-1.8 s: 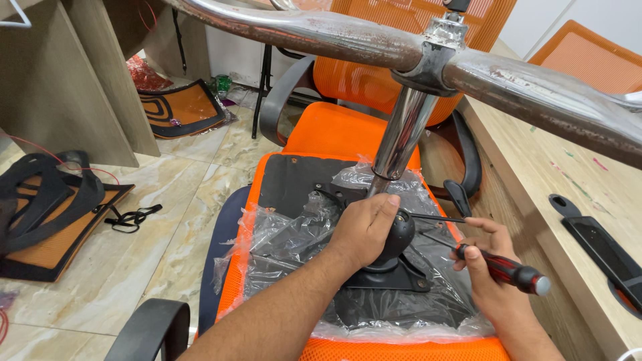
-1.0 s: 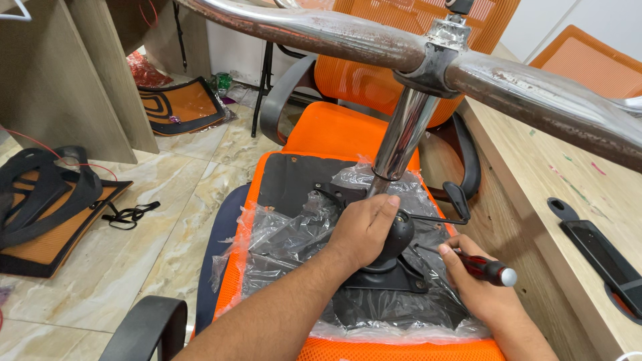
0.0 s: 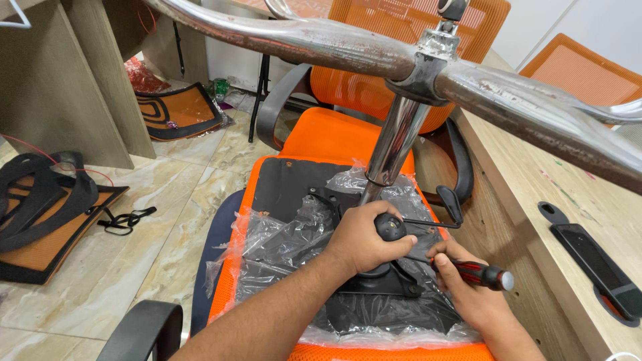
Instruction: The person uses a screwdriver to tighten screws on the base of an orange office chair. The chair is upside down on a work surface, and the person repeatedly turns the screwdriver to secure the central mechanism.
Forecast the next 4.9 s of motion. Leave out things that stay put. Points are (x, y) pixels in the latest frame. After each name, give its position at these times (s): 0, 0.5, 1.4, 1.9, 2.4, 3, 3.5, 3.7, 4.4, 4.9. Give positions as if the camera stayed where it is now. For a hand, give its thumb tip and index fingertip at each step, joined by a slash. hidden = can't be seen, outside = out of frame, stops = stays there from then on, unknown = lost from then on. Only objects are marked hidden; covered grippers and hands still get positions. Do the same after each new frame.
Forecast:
red and black screwdriver: (467, 271) (467, 261) (470, 250) (458, 260) (462, 261) (440, 266) (432, 270) (436, 265) (442, 267) (451, 257)
left hand: (412, 243)/(396, 224) (413, 234)/(393, 224) (412, 235)/(394, 218) (411, 238)/(391, 219) (410, 239)/(390, 217) (408, 240)/(389, 221) (407, 241)/(388, 219) (408, 243)/(385, 202) (405, 249)/(378, 183) (408, 250)/(386, 221)
right hand: (436, 256)/(433, 256) (443, 248)/(430, 250) (449, 235)/(442, 229) (434, 246)/(423, 250) (438, 249)/(433, 242) (413, 265)/(420, 251) (408, 272)/(417, 255) (414, 267)/(424, 249) (417, 263)/(413, 253) (431, 251)/(444, 226)

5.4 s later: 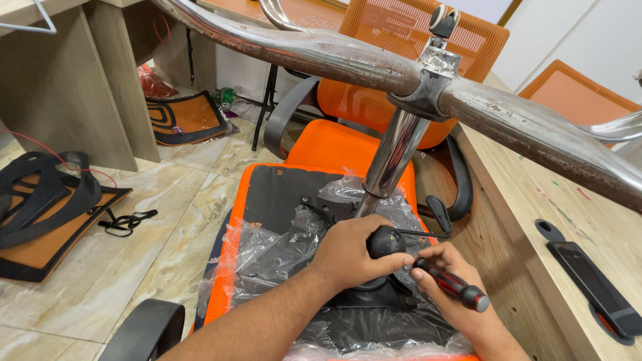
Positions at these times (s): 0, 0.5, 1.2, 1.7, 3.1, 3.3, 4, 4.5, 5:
red and black screwdriver: (441, 277) (428, 284) (433, 283) (443, 274) (443, 276) (436, 282) (448, 274) (451, 281) (453, 281)
left hand: (409, 263)/(390, 229) (407, 263)/(386, 208) (405, 263)/(386, 222) (405, 267)/(383, 236) (405, 267)/(385, 233) (405, 266)/(386, 211) (408, 265)/(386, 233) (416, 297)/(418, 293) (418, 299)/(419, 293)
right hand: (415, 273)/(422, 259) (404, 286)/(416, 272) (408, 282)/(413, 270) (420, 269)/(438, 239) (417, 270)/(428, 246) (407, 279)/(414, 262) (424, 267)/(440, 245) (422, 277)/(429, 260) (429, 272)/(438, 264)

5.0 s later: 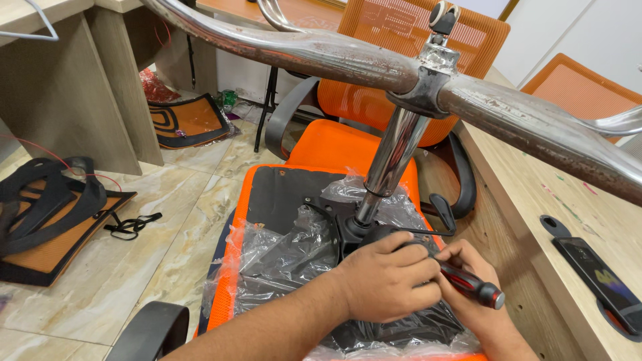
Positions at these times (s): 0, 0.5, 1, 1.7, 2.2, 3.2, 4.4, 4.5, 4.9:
red and black screwdriver: (457, 278) (470, 255) (468, 262) (474, 255) (474, 252) (461, 246) (451, 236) (448, 236) (455, 239)
left hand: (421, 298)/(422, 292) (409, 326)/(406, 320) (399, 315)/(408, 298) (399, 318)/(403, 311) stops
right hand: (432, 269)/(442, 261) (450, 256)/(462, 242) (459, 255)/(462, 264) (458, 251)/(465, 247) (457, 249)/(459, 248) (449, 252)/(453, 239) (468, 222)/(451, 224) (472, 223)/(443, 225) (465, 225)/(456, 224)

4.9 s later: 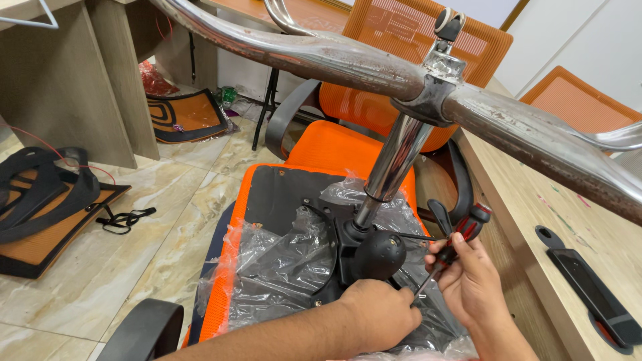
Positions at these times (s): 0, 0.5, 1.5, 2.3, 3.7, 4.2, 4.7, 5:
red and black screwdriver: (451, 250) (437, 242) (450, 250) (455, 252) (452, 251) (454, 254) (449, 247) (451, 248)
right hand: (462, 236)/(452, 235) (468, 219)/(436, 229) (489, 228)/(450, 235) (501, 229)/(457, 239) (488, 227)/(453, 236) (495, 229)/(457, 237) (482, 228)/(454, 232) (481, 231)/(451, 231)

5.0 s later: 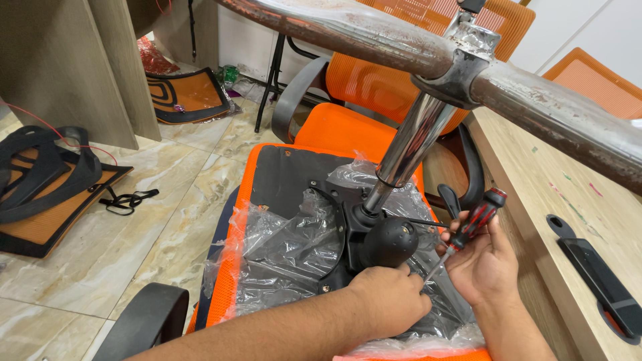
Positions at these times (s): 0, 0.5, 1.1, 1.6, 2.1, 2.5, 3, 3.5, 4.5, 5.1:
left hand: (404, 314)/(409, 307) (404, 314)/(409, 307) (404, 314)/(409, 307) (404, 314)/(409, 306) (404, 313)/(408, 304) (405, 313)/(409, 305) (404, 314)/(409, 307) (404, 315)/(411, 309) (405, 315)/(409, 311) (401, 317)/(393, 297)
right hand: (497, 218)/(465, 217) (512, 213)/(471, 220) (505, 215)/(468, 217) (500, 213)/(467, 218) (509, 217)/(464, 218) (513, 216)/(471, 226) (513, 219)/(474, 227) (501, 215)/(469, 217) (501, 218)/(469, 215) (508, 215)/(464, 214)

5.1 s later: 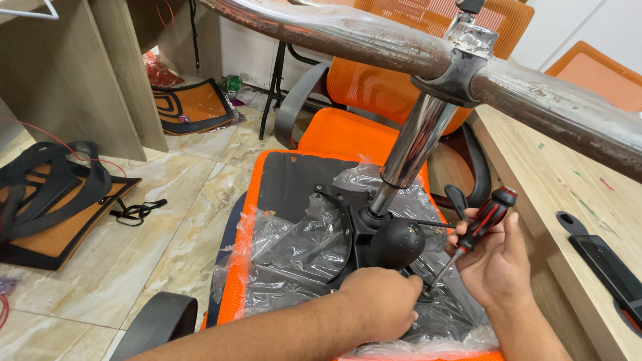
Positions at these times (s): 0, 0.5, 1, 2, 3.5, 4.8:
right hand: (516, 214)/(471, 215) (512, 218)/(479, 212) (511, 215)/(476, 213) (513, 215)/(475, 211) (502, 201)/(468, 211) (494, 212)/(461, 210)

